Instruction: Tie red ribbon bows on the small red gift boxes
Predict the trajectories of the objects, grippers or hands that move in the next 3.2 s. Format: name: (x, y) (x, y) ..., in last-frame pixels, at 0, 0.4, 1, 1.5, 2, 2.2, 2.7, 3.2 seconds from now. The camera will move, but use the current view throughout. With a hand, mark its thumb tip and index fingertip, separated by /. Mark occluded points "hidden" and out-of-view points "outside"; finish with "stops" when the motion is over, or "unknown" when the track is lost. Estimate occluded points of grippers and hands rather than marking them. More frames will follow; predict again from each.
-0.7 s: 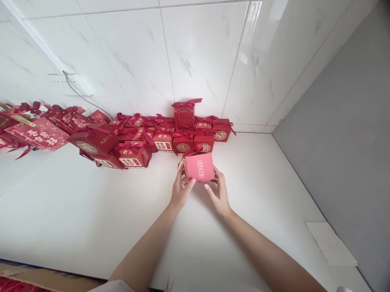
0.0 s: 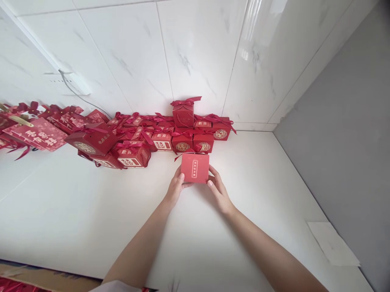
small red gift box with ribbon bow: (195, 168) (194, 169) (185, 165) (167, 162) (197, 174) (196, 173) (185, 178) (182, 184)
left hand: (181, 172)/(187, 165) (185, 175)/(188, 164) (166, 169)/(195, 171) (156, 169)/(182, 167) unknown
right hand: (210, 181)/(210, 165) (206, 188)/(209, 167) (201, 194)/(214, 168) (200, 192)/(203, 172) (215, 177)/(212, 169) (212, 179)/(208, 175) (212, 181)/(214, 179) (213, 179)/(212, 178)

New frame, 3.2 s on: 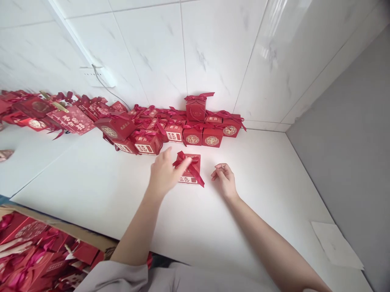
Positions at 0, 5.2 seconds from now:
left hand: (188, 162)/(174, 148) (85, 218)/(84, 219)
right hand: (217, 169)/(217, 169) (210, 174)/(210, 174)

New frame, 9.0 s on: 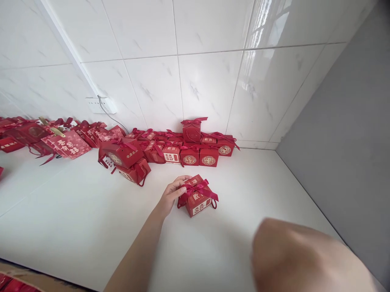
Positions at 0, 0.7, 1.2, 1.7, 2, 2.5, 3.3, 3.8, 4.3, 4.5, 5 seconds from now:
left hand: (185, 187)/(188, 191) (184, 183)/(182, 192) (185, 188)/(177, 193) (178, 181)/(176, 184) (181, 199)/(175, 209) (184, 195)/(177, 204) (184, 202)/(179, 210) (175, 225)/(171, 228) (198, 194)/(200, 193) (199, 195)/(199, 197) (197, 192)/(196, 192)
right hand: outside (209, 196)/(219, 205) (209, 202)/(217, 212) (213, 189)/(211, 193) (201, 186)/(196, 183) (202, 194)/(208, 200) (204, 187)/(201, 194) (205, 180)/(198, 186) (204, 192)/(209, 198) (204, 190)/(208, 197) (206, 185)/(201, 191)

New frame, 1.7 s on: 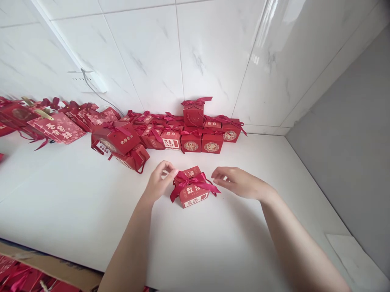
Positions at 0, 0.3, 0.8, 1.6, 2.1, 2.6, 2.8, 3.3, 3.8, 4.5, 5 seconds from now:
red gift box with bow and cord handles: (192, 187) (192, 188) (197, 187) (199, 189) stops
left hand: (177, 170)/(175, 172) (181, 189)/(174, 199) (184, 185)/(177, 194) (184, 193)/(179, 200) (174, 216)/(171, 219) (199, 184)/(201, 183) (200, 185)/(199, 187) (198, 182)/(197, 181) (191, 185)/(190, 181) (196, 179)/(192, 189) (194, 180)/(184, 191)
right hand: (216, 179)/(213, 183) (203, 177)/(197, 173) (204, 185)/(211, 191) (206, 177)/(202, 184) (207, 169)/(200, 176) (206, 182)/(211, 189) (206, 181)/(210, 188) (209, 176)/(203, 181) (210, 184)/(212, 186) (207, 181)/(214, 191) (208, 181)/(213, 191)

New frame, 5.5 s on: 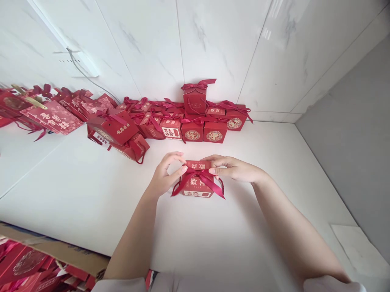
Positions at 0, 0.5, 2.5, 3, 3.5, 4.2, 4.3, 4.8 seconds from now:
red gift box with bow and cord handles: (197, 179) (198, 178) hidden (207, 170) (194, 155) (186, 153) stops
left hand: (186, 166)/(185, 168) (186, 172)/(185, 179) unknown
right hand: (210, 171)/(211, 180) (211, 169)/(208, 178) (213, 172)/(208, 168) unknown

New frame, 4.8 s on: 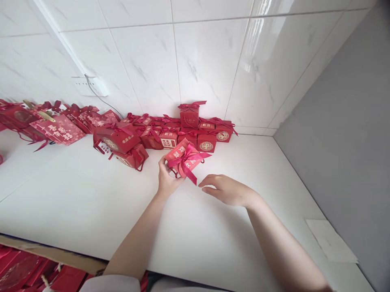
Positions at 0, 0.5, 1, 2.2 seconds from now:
red gift box with bow and cord handles: (182, 159) (188, 163) (190, 162) (191, 160)
left hand: (187, 175)/(169, 156) (184, 173)/(177, 156) (178, 163)/(183, 158) (168, 162)/(167, 160)
right hand: (203, 187)/(198, 191) (202, 173)/(204, 150) (200, 173)/(199, 155) (198, 174)/(204, 152)

